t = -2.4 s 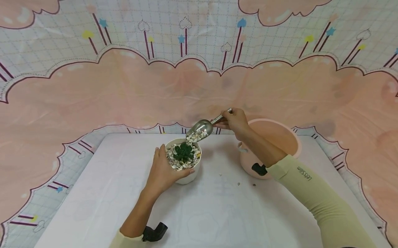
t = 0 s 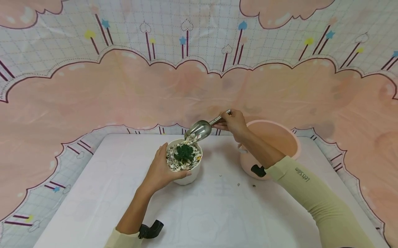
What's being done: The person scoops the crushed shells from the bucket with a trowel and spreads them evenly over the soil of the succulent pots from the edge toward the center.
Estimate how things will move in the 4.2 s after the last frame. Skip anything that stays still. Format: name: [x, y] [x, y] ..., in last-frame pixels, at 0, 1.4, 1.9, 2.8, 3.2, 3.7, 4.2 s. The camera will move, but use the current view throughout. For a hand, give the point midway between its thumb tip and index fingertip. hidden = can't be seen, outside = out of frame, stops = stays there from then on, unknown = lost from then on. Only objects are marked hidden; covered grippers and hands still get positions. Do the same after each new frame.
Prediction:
metal scoop trowel: [204, 128] [207, 128] [208, 129] [196, 129] [194, 129] [195, 126] [205, 126]
right hand: [216, 114] [220, 114] [220, 115] [209, 116] [206, 114] [208, 112] [220, 111]

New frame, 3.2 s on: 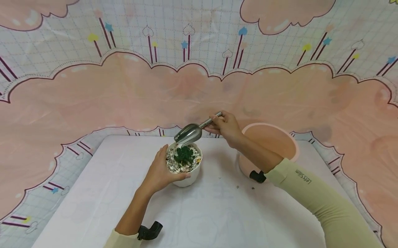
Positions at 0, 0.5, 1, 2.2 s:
metal scoop trowel: [194, 131] [195, 129] [206, 128] hidden
right hand: [207, 116] [208, 114] [220, 113] unknown

